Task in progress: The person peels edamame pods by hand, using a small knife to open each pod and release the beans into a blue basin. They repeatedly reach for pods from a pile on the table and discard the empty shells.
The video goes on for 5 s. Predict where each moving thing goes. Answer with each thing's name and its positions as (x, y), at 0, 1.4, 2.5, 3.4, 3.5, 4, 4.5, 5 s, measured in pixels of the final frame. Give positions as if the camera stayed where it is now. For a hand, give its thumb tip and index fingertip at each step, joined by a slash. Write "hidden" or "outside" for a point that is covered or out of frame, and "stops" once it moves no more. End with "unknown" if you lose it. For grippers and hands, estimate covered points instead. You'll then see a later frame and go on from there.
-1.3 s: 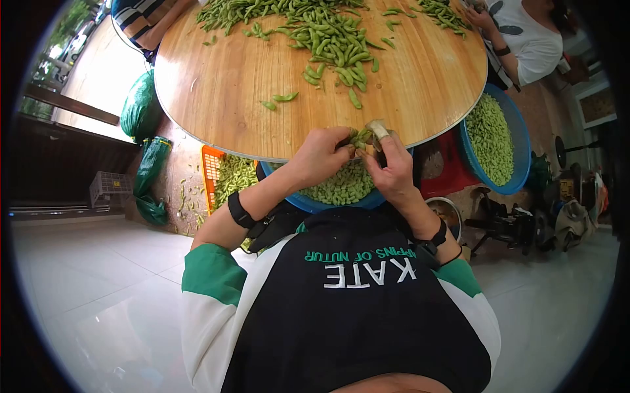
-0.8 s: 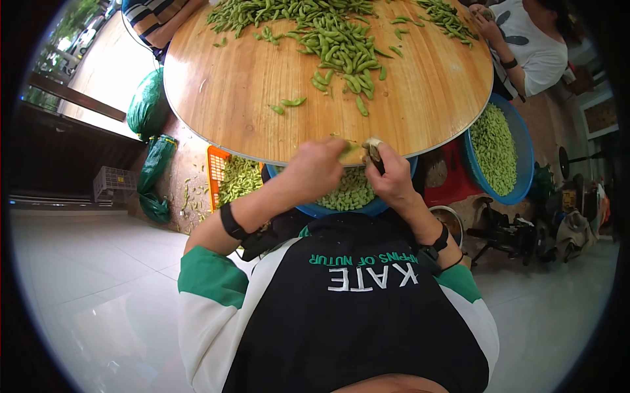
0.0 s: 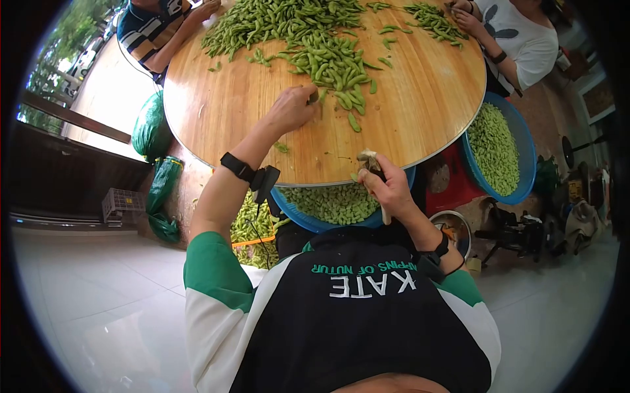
small knife with cream handle: (381, 193) (382, 204) (368, 173) (383, 192) (381, 189) (378, 194) stops
green edamame pod: (316, 97) (362, 153) (351, 173) hidden hidden hidden hidden hidden
green edamame pod: hidden (309, 118) (309, 118) (332, 110) (351, 123) (361, 144) stops
left hand: (314, 107)/(311, 99) (352, 159)/(354, 161) (346, 179)/(340, 179) (328, 119)/(326, 115) (346, 131)/(343, 133) (354, 151)/(356, 151) (354, 155)/(353, 151) (351, 154)/(352, 157)
right hand: (363, 175)/(361, 162) (375, 164)/(359, 155) (360, 170)/(361, 156) (371, 162)/(362, 156) (373, 151)/(363, 143) (370, 159)/(356, 153) (372, 157)/(360, 149) (372, 159)/(361, 148)

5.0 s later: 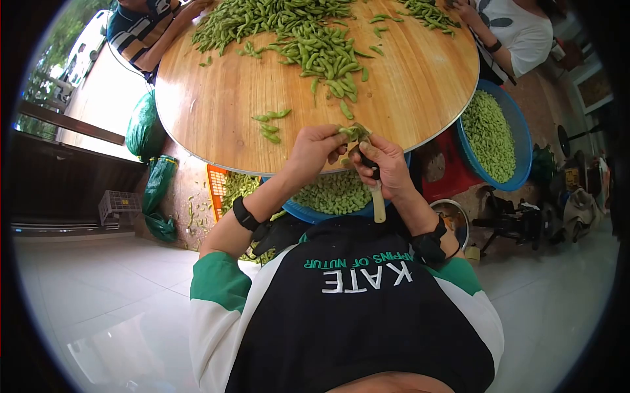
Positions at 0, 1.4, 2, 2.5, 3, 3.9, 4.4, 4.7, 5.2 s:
small knife with cream handle: (375, 183) (378, 173) (341, 179) (353, 176) (376, 180) (375, 164) (372, 165) (378, 162) (379, 156)
green edamame pod: hidden hidden (321, 129) (329, 129) (350, 135) (353, 132) (350, 146) (351, 155) (353, 156)
left hand: (344, 141)/(345, 144) (305, 94)/(303, 86) (316, 138)/(316, 139) (324, 138)/(326, 138) (341, 137)/(346, 136) (343, 140)/(341, 138) (342, 150)/(337, 148) (344, 155)/(336, 153) (343, 147)/(340, 145)
right hand: (365, 144)/(354, 135) (362, 156)/(356, 142) (332, 142)/(325, 142) (341, 138)/(330, 136) (365, 143)/(350, 138) (356, 139)/(356, 133) (351, 142)/(350, 138) (358, 148)/(355, 145) (357, 142)/(354, 137)

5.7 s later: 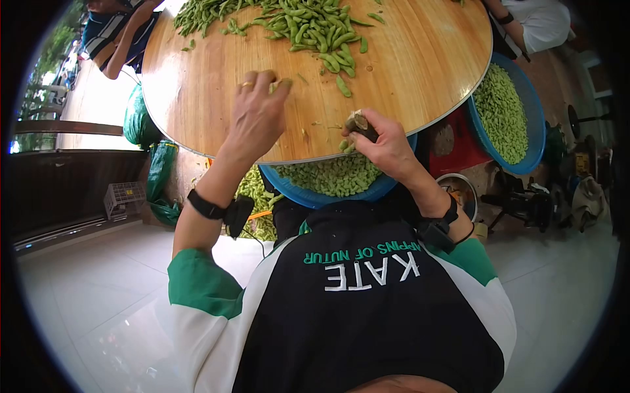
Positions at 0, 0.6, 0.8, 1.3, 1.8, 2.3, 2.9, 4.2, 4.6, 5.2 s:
small knife with cream handle: (372, 136) (380, 157) (377, 163) (373, 161) (385, 153) (382, 150) (364, 154) hidden (377, 136) (382, 158)
green edamame pod: (343, 86) (343, 89) (352, 96) (340, 94) hidden hidden hidden hidden hidden hidden
green edamame pod: hidden hidden hidden hidden hidden (319, 62) (330, 93) (335, 121) (330, 120) (341, 126)
left hand: (277, 98)/(288, 80) (333, 96)/(330, 93) (344, 105)/(341, 101) (333, 101)/(329, 98) (270, 96)/(270, 89) (313, 82)/(312, 76) (333, 95)/(336, 92) (329, 120)/(330, 121) (326, 123)/(327, 125) (331, 128)/(342, 120)
right hand: (355, 135)/(352, 130) (367, 111)/(355, 101) (364, 115)/(349, 105) (358, 117)/(343, 106) (368, 116)/(359, 101) (367, 113)/(358, 99) (354, 112)/(343, 112) (348, 135)/(337, 112) (354, 130)/(352, 119) (343, 156)/(341, 139)

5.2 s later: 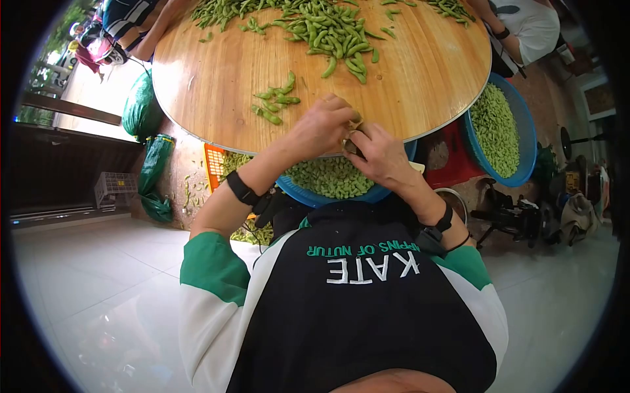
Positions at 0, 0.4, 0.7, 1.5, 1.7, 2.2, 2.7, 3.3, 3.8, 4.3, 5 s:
small knife with cream handle: (389, 157) (395, 173) (398, 165) (381, 165) (381, 165) (382, 173) (384, 170) (380, 143) (377, 150) (382, 172) (378, 159)
green edamame pod: (330, 68) (330, 68) (330, 68) (361, 105) (361, 110) (361, 112) (364, 113) (361, 133) (355, 146) (346, 135) (343, 135)
left hand: (344, 125)/(355, 119) (329, 132)/(333, 127) (279, 84)/(281, 75) (350, 117)/(353, 113) (350, 118)/(351, 114) (350, 125)/(350, 113) (354, 114)/(356, 121) (353, 141)/(347, 144) (350, 153)/(345, 158) (348, 143)/(346, 143) (349, 149)/(349, 147)
right hand: (352, 153)/(353, 137) (368, 174)/(366, 159) (380, 145)/(373, 132) (376, 120)/(359, 113) (374, 122)/(357, 115) (375, 119)/(359, 114) (378, 124)/(366, 121) (364, 131)/(363, 114) (360, 148)/(361, 139) (359, 152)/(357, 147) (358, 162)/(358, 147)

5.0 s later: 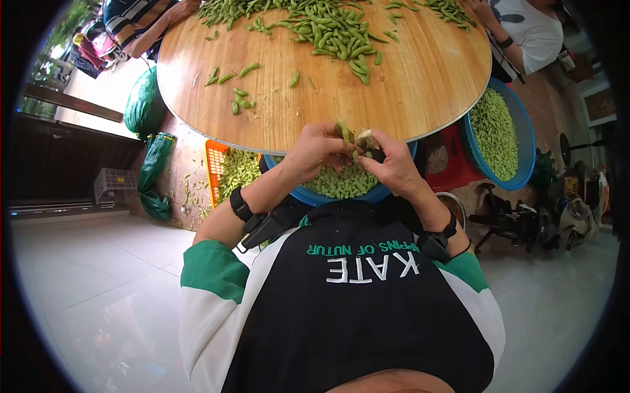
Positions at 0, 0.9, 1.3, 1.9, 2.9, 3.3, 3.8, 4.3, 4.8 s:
small knife with cream handle: (379, 157) (380, 169) (395, 170) (379, 159) (380, 170) (382, 175) (383, 171) (382, 178) (384, 167)
green edamame pod: (345, 133) (290, 111) (267, 103) stops
green edamame pod: hidden hidden hidden hidden (369, 112) (371, 112) (369, 114) (363, 119) (368, 126)
green edamame pod: hidden hidden hidden (344, 85) (323, 95) stops
left hand: (351, 146)/(351, 145) (274, 87)/(280, 79) (354, 73)/(352, 66) (333, 83)/(335, 81) (357, 111)/(356, 114) (359, 108)/(364, 115) (355, 108)/(361, 113) (353, 125)/(356, 115) (358, 130)/(357, 133)
right hand: (360, 159)/(361, 145) (373, 170)/(358, 160) (383, 142)/(376, 133) (374, 118)/(362, 108) (376, 130)/(367, 118) (379, 132)/(367, 120) (376, 131)/(365, 121) (374, 130)/(365, 126) (368, 139)/(363, 124)

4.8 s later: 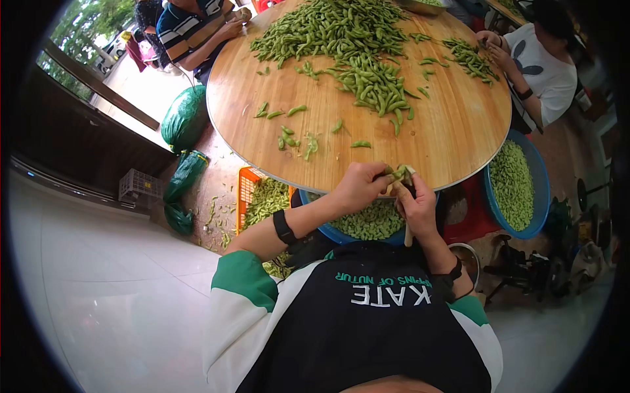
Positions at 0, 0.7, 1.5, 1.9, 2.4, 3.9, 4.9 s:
small knife with cream handle: (408, 212) (405, 212) (395, 213) (401, 210) (406, 212) (410, 225) (416, 204)
green edamame pod: (399, 175) (392, 207) (363, 166) hidden hidden hidden hidden
green edamame pod: (361, 144) (361, 144) (361, 144) (361, 144) (394, 166) (395, 171) (399, 175)
left hand: (390, 178)/(389, 181) (385, 214)/(386, 211) (358, 173)/(357, 169) (346, 137)/(346, 132) (391, 167)/(389, 174) (386, 177)/(390, 170) (394, 173)/(392, 173)
right hand: (398, 186)/(395, 174) (399, 208)/(402, 198) (388, 208)/(383, 200) (386, 210)/(384, 200) (403, 180)/(394, 166) (410, 183)/(399, 171) (402, 180)/(404, 171)

